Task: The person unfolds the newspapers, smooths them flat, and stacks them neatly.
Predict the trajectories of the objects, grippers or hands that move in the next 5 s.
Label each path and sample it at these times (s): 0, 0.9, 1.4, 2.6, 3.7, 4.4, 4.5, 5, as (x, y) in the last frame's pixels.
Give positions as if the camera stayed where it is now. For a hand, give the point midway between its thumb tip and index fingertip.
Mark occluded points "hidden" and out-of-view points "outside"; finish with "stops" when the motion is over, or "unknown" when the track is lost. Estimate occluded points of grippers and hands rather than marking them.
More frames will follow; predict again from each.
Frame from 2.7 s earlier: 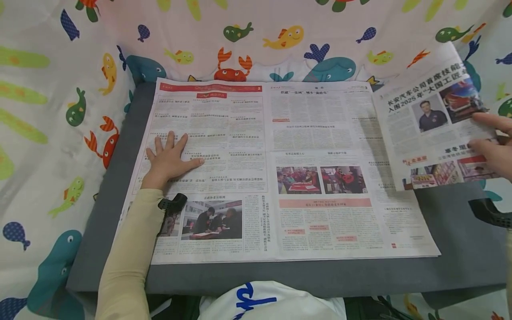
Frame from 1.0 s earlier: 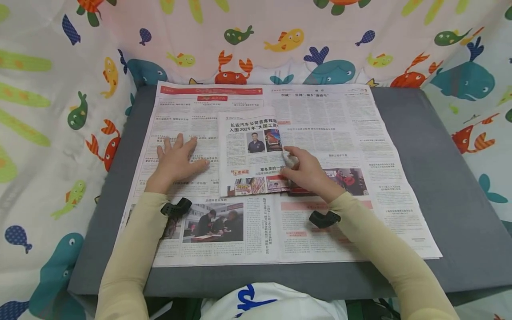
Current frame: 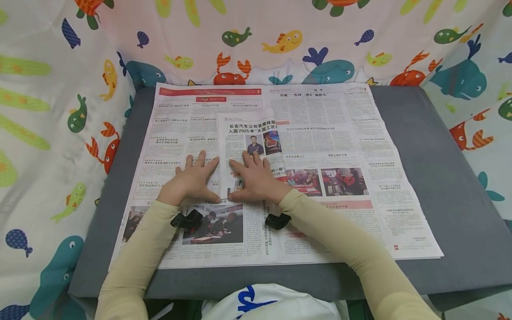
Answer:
newspaper with cityscape photos and car illustration: (251, 153) (251, 152) (253, 150) (280, 151) (286, 153) (285, 153) (285, 152) (273, 157)
left hand: (222, 178) (223, 177) (224, 176) (226, 176) (226, 174) (259, 145) (258, 146) (248, 163)
right hand: (232, 177) (234, 173) (239, 165) (327, 154) (360, 152) (302, 185) (301, 186) (299, 179)

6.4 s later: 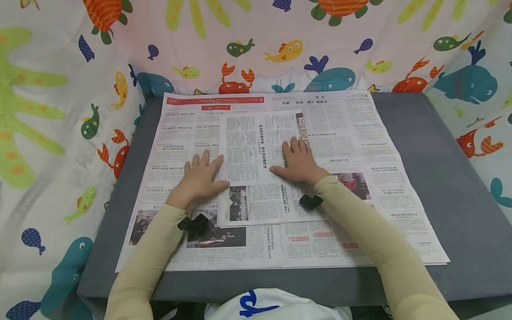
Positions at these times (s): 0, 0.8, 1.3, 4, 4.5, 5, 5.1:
newspaper with cityscape photos and car illustration: hidden (264, 165) (265, 164) (319, 162) (318, 164) stops
left hand: (230, 170) (223, 167) (224, 165) (221, 165) (221, 166) (232, 160) (242, 162)

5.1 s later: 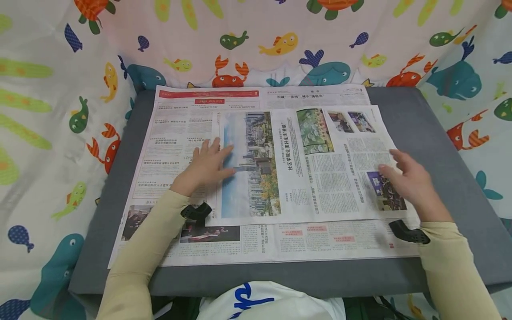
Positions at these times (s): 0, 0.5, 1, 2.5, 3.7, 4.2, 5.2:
newspaper with cityscape photos and car illustration: (310, 163) (309, 163) (308, 164) (298, 169) hidden (290, 161) (290, 161)
right hand: (386, 157) (327, 182) (323, 189) (310, 150) unknown

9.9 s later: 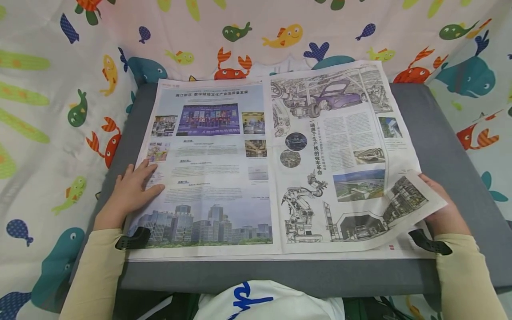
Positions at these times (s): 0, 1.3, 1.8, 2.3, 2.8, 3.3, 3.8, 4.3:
right hand: (409, 175) (412, 187) (435, 175) (425, 103) (340, 144) (343, 141) (351, 139) (357, 136)

